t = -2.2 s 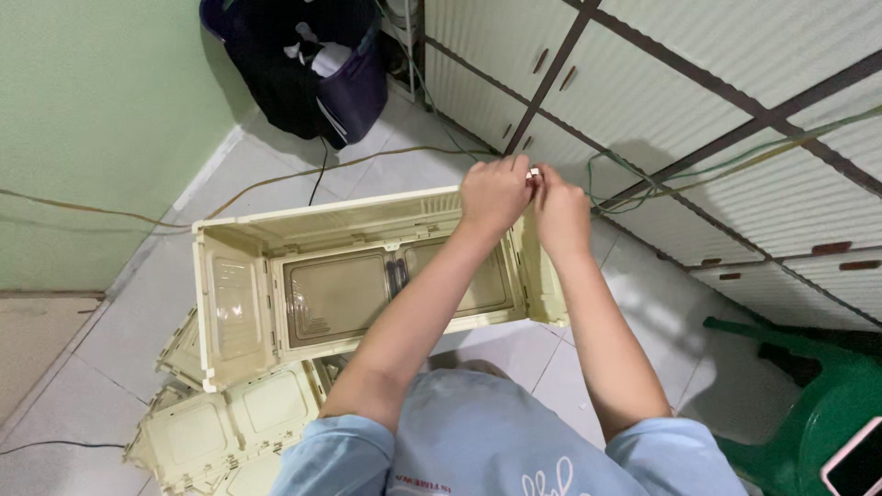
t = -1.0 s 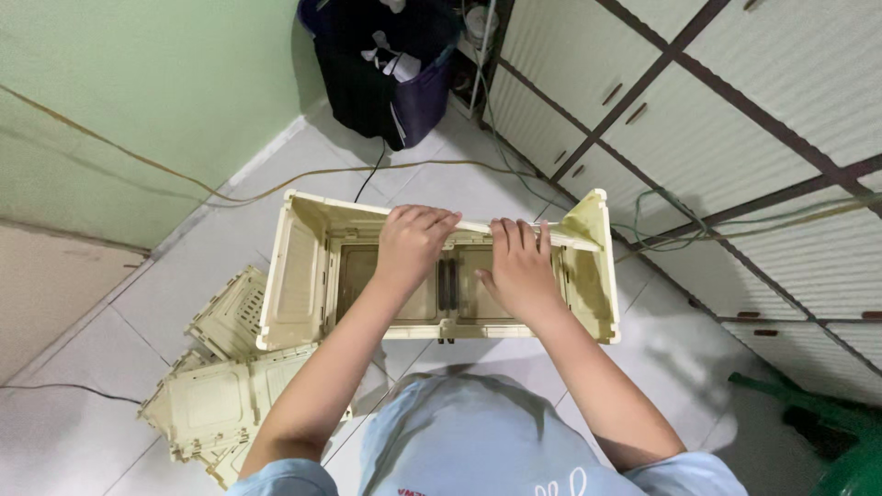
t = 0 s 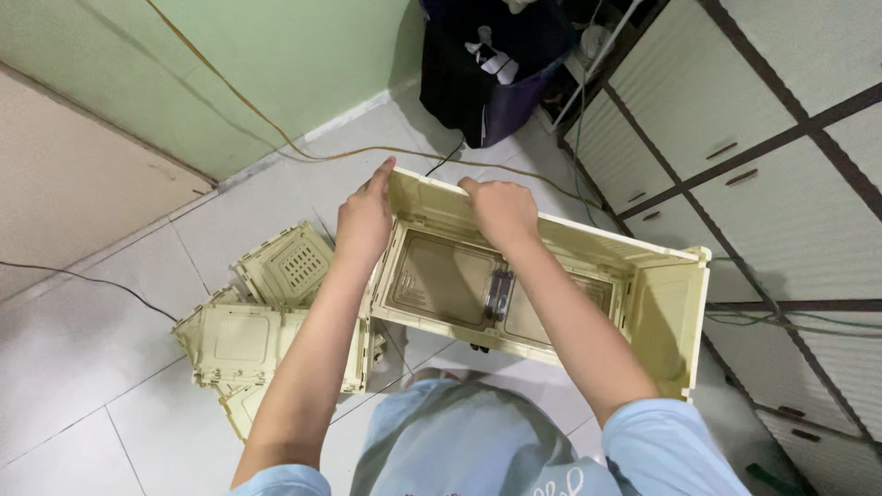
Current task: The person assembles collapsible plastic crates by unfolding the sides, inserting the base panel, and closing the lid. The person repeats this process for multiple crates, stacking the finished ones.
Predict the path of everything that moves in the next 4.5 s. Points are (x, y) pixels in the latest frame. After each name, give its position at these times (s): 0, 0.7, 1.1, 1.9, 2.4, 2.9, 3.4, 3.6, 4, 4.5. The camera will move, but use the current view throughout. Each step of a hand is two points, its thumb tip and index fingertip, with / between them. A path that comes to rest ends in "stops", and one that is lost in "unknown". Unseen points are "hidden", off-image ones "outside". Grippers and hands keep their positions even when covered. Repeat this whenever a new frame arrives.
cream collapsible plastic crate: (510, 276) (514, 283) (512, 286) (503, 288) (508, 288) (511, 280) (519, 281) (507, 286) (488, 288) (488, 280)
left hand: (383, 189)/(390, 158) (372, 195)/(382, 152) (385, 254)/(384, 253) (409, 259)/(386, 237) (409, 243)/(391, 240) (396, 228)/(386, 228) (393, 249)/(390, 229) (396, 269)/(385, 242) (397, 294)/(394, 269) (449, 300)/(451, 277)
right hand: (472, 203)/(465, 190) (466, 243)/(451, 228) (467, 297)/(446, 263) (483, 339)/(486, 280) (489, 336)/(506, 275) (590, 249)/(601, 243) (598, 314)/(588, 312) (572, 338)/(564, 334) (547, 347)/(543, 343) (504, 353)/(521, 308)

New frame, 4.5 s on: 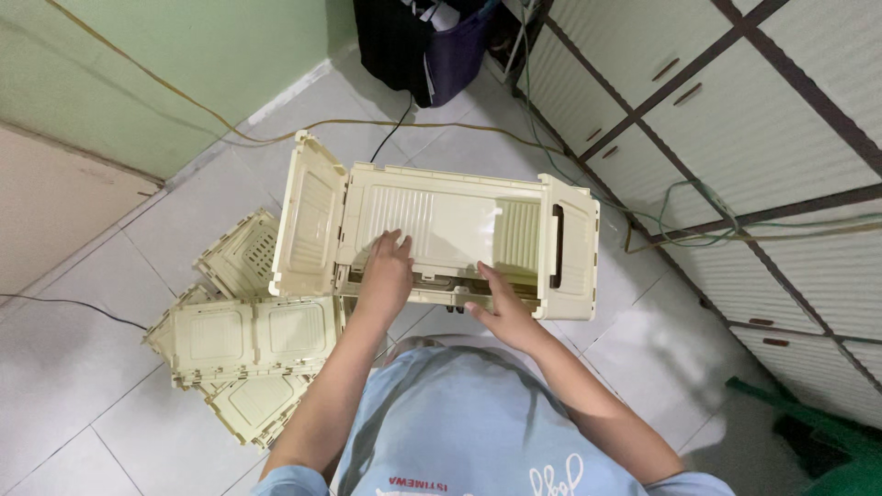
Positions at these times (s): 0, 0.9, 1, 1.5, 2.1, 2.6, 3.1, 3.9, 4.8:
cream collapsible plastic crate: (444, 237) (455, 245) (452, 242) (456, 240) (480, 235) (470, 238) (465, 243) (456, 227) (424, 237)
left hand: (408, 263)/(407, 239) (526, 233)/(502, 206) (532, 218)/(511, 201) (553, 222)/(543, 210) (550, 191)/(527, 158) (535, 220)/(530, 191) (506, 249)/(498, 211) (466, 258)/(456, 224) (315, 272)/(318, 240)
right hand: (467, 306)/(480, 261) (596, 253)/(610, 228) (604, 251)/(614, 227) (611, 233)/(613, 214) (648, 222)/(643, 218) (563, 219)/(555, 199) (588, 253)/(597, 232) (551, 265)/(560, 238) (361, 270)/(329, 256)

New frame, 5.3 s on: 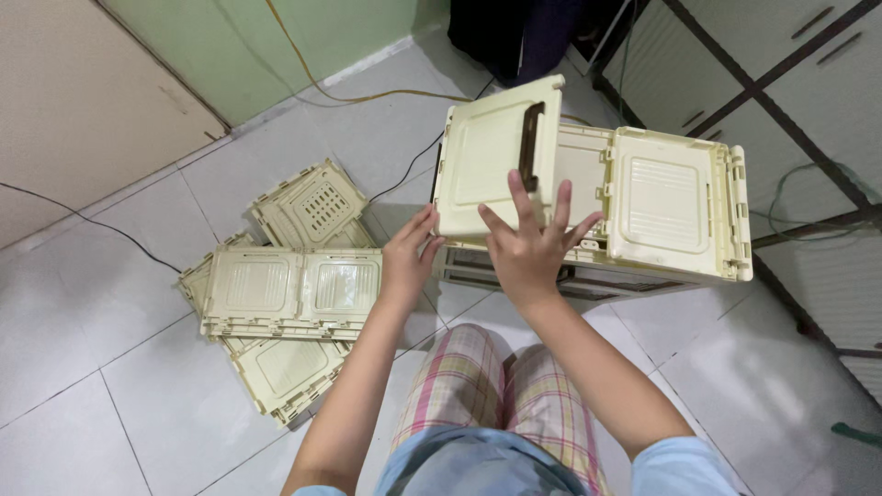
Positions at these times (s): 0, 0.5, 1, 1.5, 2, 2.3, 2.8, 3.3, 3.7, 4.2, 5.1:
cream collapsible plastic crate: (586, 190) (589, 193) (594, 194) (607, 186) (620, 183) (626, 193) (615, 186) (596, 191) (604, 186) (613, 188) (589, 205)
left hand: (442, 236)/(437, 209) (438, 237)/(435, 220) (485, 222)/(461, 196) (545, 238)/(575, 210) (586, 264)/(587, 218) (592, 253)/(598, 219) (449, 172)/(446, 155) (432, 188)/(437, 185) (424, 182)/(424, 170) (569, 216)/(573, 192) (710, 276)/(733, 242)
right hand: (489, 224)/(481, 215) (486, 230)/(476, 215) (495, 234)/(487, 203) (625, 228)/(645, 199) (625, 233)/(640, 213) (611, 234)/(623, 211) (611, 236)/(623, 212) (538, 219)/(535, 202) (544, 217)/(542, 198) (648, 235)/(650, 218) (731, 246)/(725, 222)

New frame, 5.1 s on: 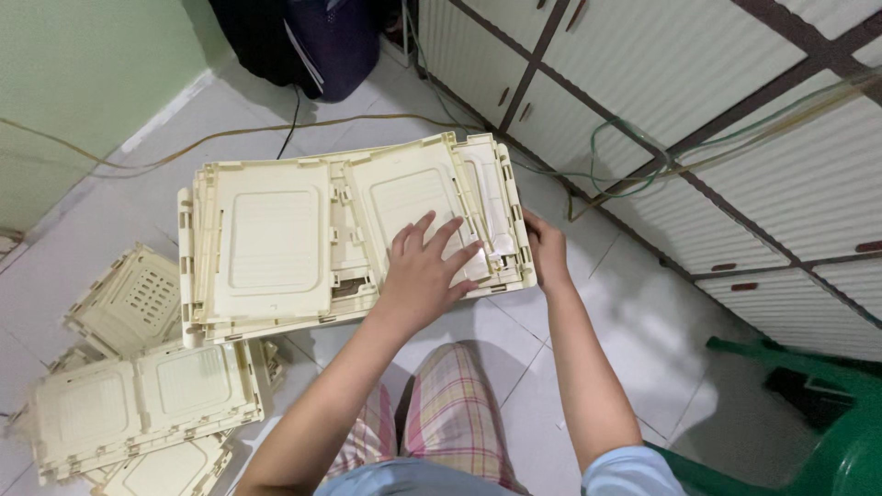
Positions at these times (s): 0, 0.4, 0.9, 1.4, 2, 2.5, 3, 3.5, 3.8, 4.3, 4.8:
cream collapsible plastic crate: (356, 237) (360, 233) (359, 218) (351, 219) (337, 212) (322, 212) (395, 214) (459, 237) (510, 259) (654, 289) (661, 287)
left hand: (472, 285)/(479, 245) (463, 301)/(468, 248) (205, 276)/(154, 264) (199, 278)/(199, 265) (203, 285)/(200, 272) (183, 290)/(169, 266) (248, 294)/(215, 254) (321, 309)/(288, 273) (373, 340)/(343, 302) (511, 320)/(497, 276) (534, 287)/(529, 250)
right hand: (530, 230)/(519, 207) (529, 220)/(519, 216) (518, 226)/(520, 214) (511, 220)/(514, 215) (501, 194)/(507, 185) (484, 210)/(514, 188) (577, 216)/(593, 201) (613, 234)/(639, 219) (664, 260)/(686, 248) (766, 345)/(797, 346) (751, 352)/(785, 355)

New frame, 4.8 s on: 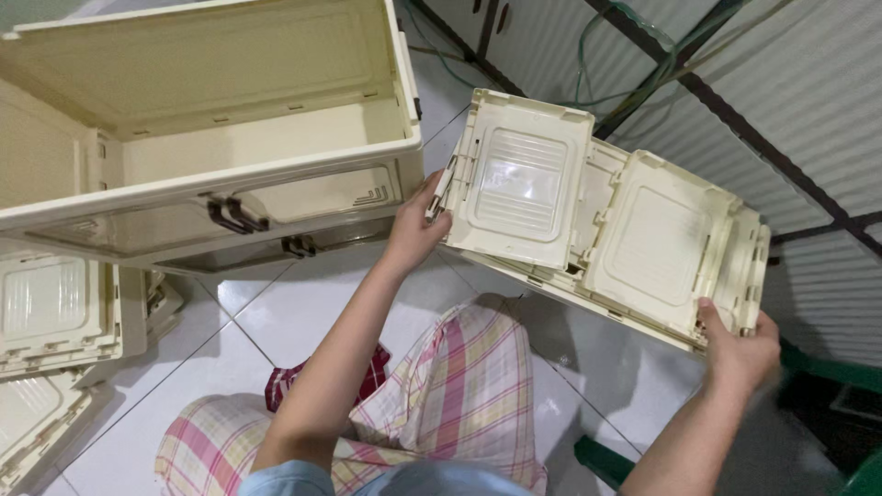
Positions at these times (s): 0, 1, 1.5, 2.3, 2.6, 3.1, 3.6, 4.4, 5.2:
cream collapsible plastic crate: (599, 220) (543, 223) (540, 221) (528, 231) stops
cream collapsible crate with tinted doors: (220, 138) (220, 138) (220, 138) (220, 138) (220, 138) (224, 112) (263, 100) (243, 110) (287, 123)
left hand: (447, 214)/(443, 167) (440, 191)/(450, 160) (457, 198)/(445, 168) (220, 111)/(180, 59) (238, 95)/(203, 54) (315, 124)/(316, 120) (322, 141)/(326, 141) (260, 118)/(246, 92) (103, 208)/(74, 174)
right hand: (705, 309)/(744, 314) (597, 289)/(631, 302) (559, 262)/(601, 252) (289, 42)/(296, 6) (295, 52)/(298, 22) (329, 141)/(337, 99) (341, 160)/(347, 120) (379, 158)/(380, 126) (167, 168)/(173, 142)

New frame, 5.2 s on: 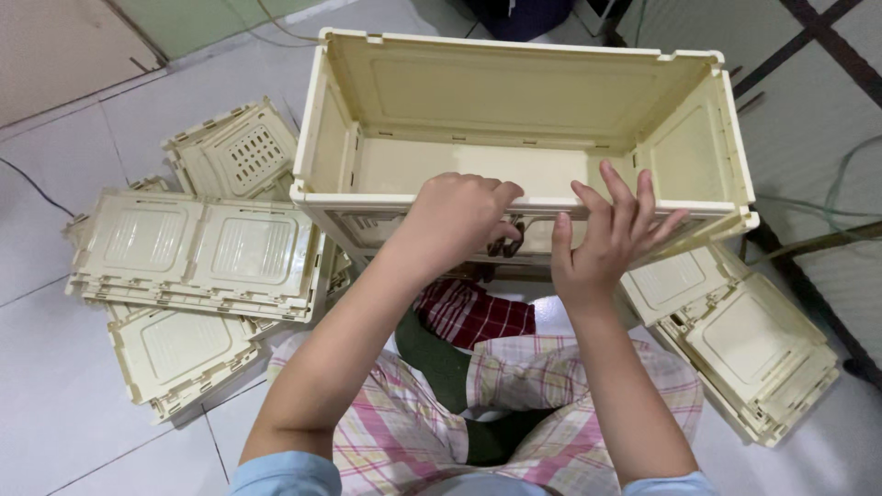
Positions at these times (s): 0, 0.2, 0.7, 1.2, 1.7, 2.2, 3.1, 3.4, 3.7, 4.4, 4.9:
cream collapsible crate with tinted doors: (517, 158) (527, 161) (552, 163) (564, 154) (565, 150) (562, 167) (545, 171) (538, 173) (538, 175) (543, 172) (543, 167)
left hand: (517, 236)/(504, 200) (468, 211)/(455, 195) (307, 183)/(320, 160) (312, 189)/(330, 164) (318, 196)/(329, 163) (365, 258)/(335, 242) (443, 284)/(448, 263) (446, 272)/(448, 252) (442, 279)/(449, 263) (443, 288)/(449, 272) (435, 260)/(435, 257)
right hand: (562, 213)/(574, 192) (517, 216)/(526, 195) (349, 226)/(370, 206) (325, 221)/(364, 207) (355, 168)/(389, 161) (440, 210)/(439, 170) (490, 214)/(505, 209) (490, 208)/(512, 201) (473, 260)/(505, 232) (478, 245)/(504, 223) (476, 244)/(508, 210)

